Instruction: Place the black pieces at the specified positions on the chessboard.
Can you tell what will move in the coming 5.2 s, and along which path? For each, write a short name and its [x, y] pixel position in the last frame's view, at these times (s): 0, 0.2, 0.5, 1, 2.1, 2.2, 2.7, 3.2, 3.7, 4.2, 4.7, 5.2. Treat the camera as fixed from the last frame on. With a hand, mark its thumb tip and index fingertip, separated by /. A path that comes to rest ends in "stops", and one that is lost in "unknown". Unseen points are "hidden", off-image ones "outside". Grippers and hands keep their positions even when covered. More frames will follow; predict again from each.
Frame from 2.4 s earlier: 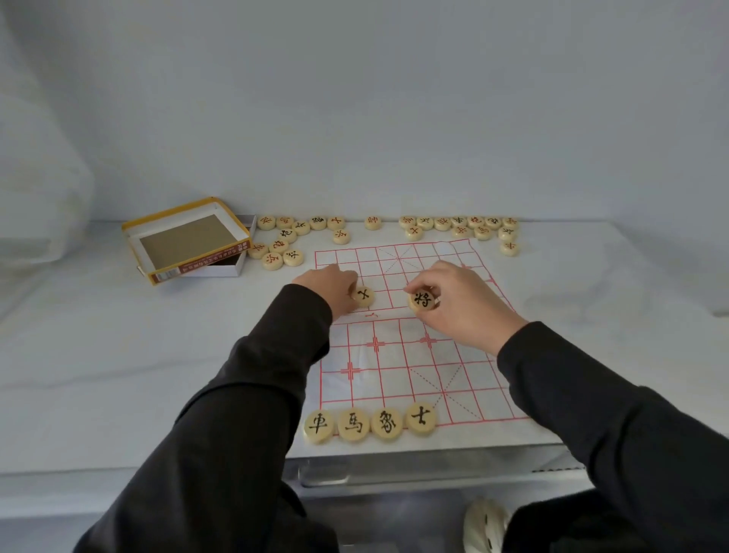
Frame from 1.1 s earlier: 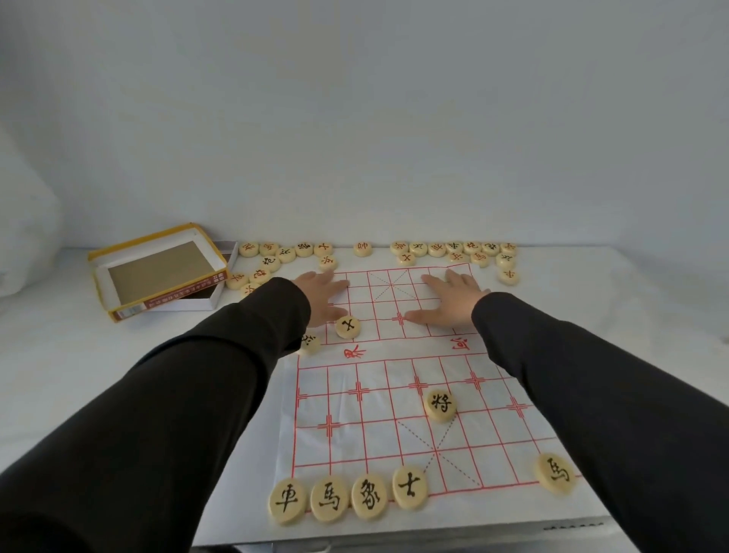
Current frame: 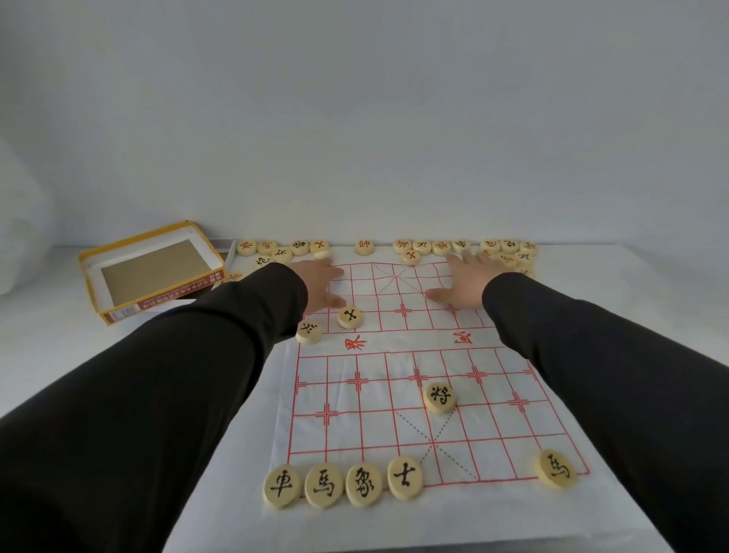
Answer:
black general piece (將): [440, 396] [440, 396] [440, 396] [447, 450] [444, 482] stops
black advisor piece (士): [350, 317] [350, 317] [350, 317] [350, 317] [350, 317] [350, 317] [347, 320] [364, 349] [399, 349] [484, 400] [493, 464] [483, 478]
black soldier piece (卒): [309, 331] [309, 331] [309, 331] [309, 331] [309, 331] [309, 331] [301, 335] [310, 342] [323, 351] [343, 383] [402, 416] [398, 417]
left hand: [348, 300]/[342, 265] [347, 310]/[343, 272] [379, 363]/[373, 319] [399, 406]/[395, 361] [315, 352]/[307, 316] [302, 351]/[298, 316] [307, 338]/[308, 300] [309, 347]/[316, 310] [331, 344]/[335, 322] [355, 379]/[351, 352] [416, 414]/[412, 380] [413, 427]/[404, 390]
right hand: [426, 288]/[448, 251] [420, 294]/[433, 277] [422, 389]/[429, 366] [431, 456]/[420, 423] [394, 397]/[388, 364] [378, 363]/[373, 327] [339, 323]/[350, 314] [366, 369]/[352, 333] [393, 358]/[379, 329] [475, 412]/[460, 380] [489, 469]/[457, 426] [475, 485]/[445, 437]

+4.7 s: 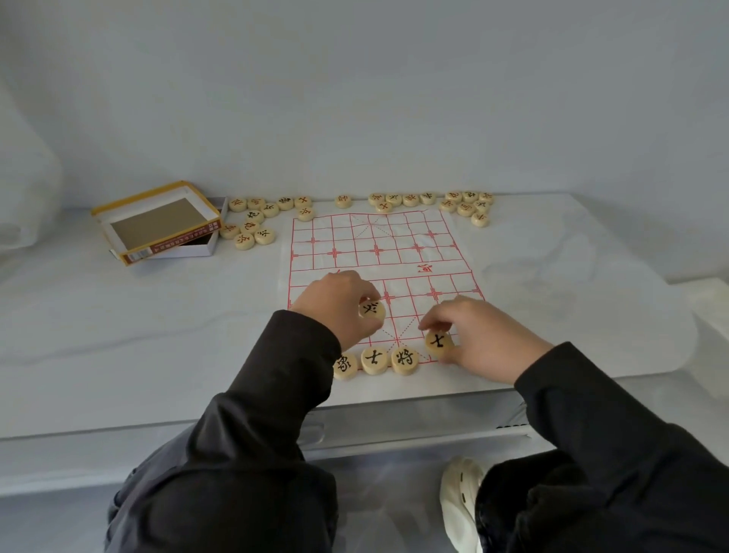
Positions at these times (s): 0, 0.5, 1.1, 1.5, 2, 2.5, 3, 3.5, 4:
black advisor piece (士): [439, 342] [433, 355] stops
black soldier piece (卒): [371, 311] [369, 315] [399, 301] [380, 290] [301, 287] [294, 302] stops
left hand: [382, 311]/[380, 291] [380, 323]/[375, 299] [392, 303]/[401, 288] [375, 291]/[376, 277] [232, 288]/[245, 278] [250, 275]/[255, 270] [241, 269]/[243, 271] [248, 258]/[246, 261] [241, 265]/[241, 268]
right hand: [435, 345]/[414, 320] [427, 359]/[406, 331] [427, 292]/[418, 289] [387, 287]/[386, 287] [300, 281]/[319, 285] [294, 295]/[316, 285] [286, 303]/[288, 290] [271, 235]/[276, 220] [260, 236]/[266, 229]

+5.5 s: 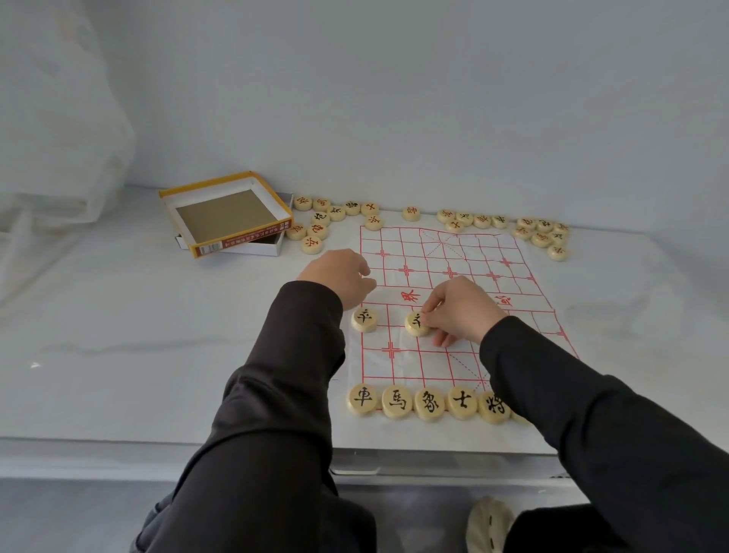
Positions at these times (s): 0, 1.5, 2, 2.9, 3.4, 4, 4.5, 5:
black soldier piece (卒): [336, 212] [335, 211] [338, 216] [488, 291] [469, 324] stops
left hand: [372, 276]/[366, 266] [294, 234]/[304, 236] [308, 234]/[312, 236] [424, 276]/[415, 266] [433, 286]/[429, 273] [430, 291]/[427, 278] [419, 282]/[414, 269] [358, 248]/[354, 242]
right hand: [422, 314]/[420, 310] [342, 214]/[327, 200] [340, 217]/[333, 198] [483, 278]/[475, 283] [470, 313]/[469, 311] [466, 312]/[476, 305] [462, 302]/[471, 304] [407, 258]/[412, 264]

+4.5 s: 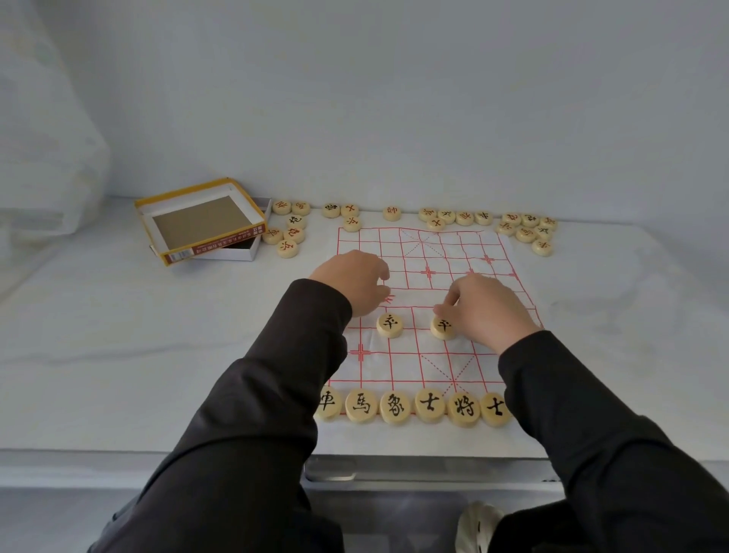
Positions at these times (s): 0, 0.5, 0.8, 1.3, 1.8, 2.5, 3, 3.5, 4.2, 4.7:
black elephant piece (象): [331, 210] [331, 210] [331, 210] [323, 208] [303, 196] [340, 223] [375, 250] [433, 333] [467, 344] [433, 340]
black cannon piece (炮): [296, 221] [296, 221] [296, 221] [296, 221] [296, 221] [293, 222] [366, 258] [410, 355] [415, 352] [351, 328]
left hand: [388, 282]/[386, 270] [326, 250]/[325, 244] [295, 246]/[297, 248] [285, 237]/[292, 237] [282, 233]/[289, 235] [290, 237]/[293, 237] [310, 240]/[317, 243] [372, 302]/[368, 301] [429, 359]/[414, 331] [362, 336]/[359, 310]
right hand: [435, 301]/[446, 303] [378, 258]/[384, 264] [359, 235]/[362, 239] [321, 201]/[329, 202] [296, 200]/[303, 193] [289, 222]/[299, 219] [353, 265]/[362, 259] [405, 349]/[429, 353] [454, 356]/[446, 333] [423, 355]/[413, 322]

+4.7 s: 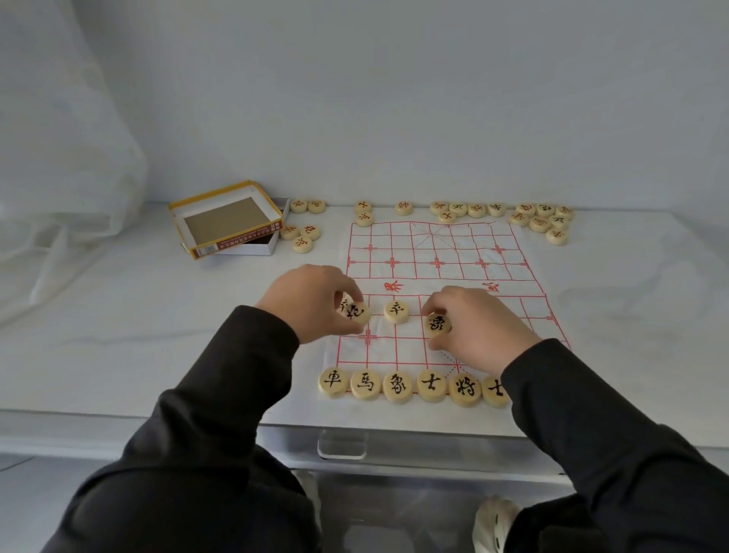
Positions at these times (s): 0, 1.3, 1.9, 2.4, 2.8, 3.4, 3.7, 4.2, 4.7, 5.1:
black elephant piece (象): [436, 325] [451, 330] [556, 364] [535, 382] [531, 388] stops
black cannon piece (炮): [357, 312] hidden [369, 333] stops
left hand: [367, 320]/[365, 296] [401, 321]/[414, 298] [492, 339]/[496, 324] [497, 336]/[501, 322] [509, 347]/[515, 339] [489, 370]/[535, 368] [491, 372]/[537, 370] [485, 359]/[530, 354] [427, 277]/[455, 265] [405, 254]/[425, 223]
right hand: [426, 338]/[417, 308] [434, 344]/[429, 314] [546, 375]/[528, 339] [529, 392]/[515, 358] [575, 361]/[547, 343] [554, 399]/[542, 364] [552, 399]/[544, 368] [545, 384]/[538, 347] [503, 302]/[495, 285] [470, 259]/[464, 246]

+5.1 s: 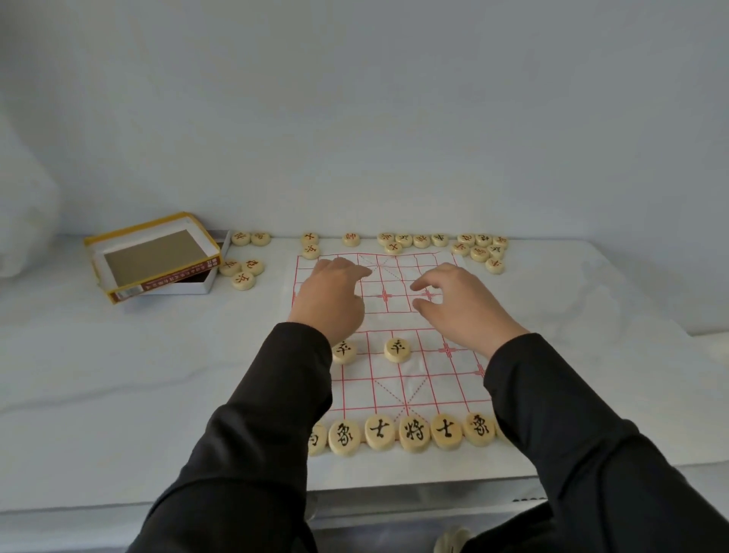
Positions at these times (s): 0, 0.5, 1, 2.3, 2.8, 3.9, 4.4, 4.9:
black chariot piece (車): [440, 239] [440, 239] [435, 239] [531, 355] [545, 417] [541, 423] stops
left hand: [349, 290]/[369, 258] [369, 298]/[375, 261] [372, 303]/[376, 269] [456, 351]/[473, 335] [466, 360]/[480, 344] [457, 355]/[470, 338] [406, 309]/[405, 281] [354, 293]/[350, 257]
right hand: [414, 294]/[408, 280] [441, 238]/[441, 233] [435, 233]/[440, 233] [532, 357]/[522, 338] [545, 413]/[531, 402] [529, 377]/[523, 373] [442, 312]/[437, 312] [414, 244]/[406, 235]

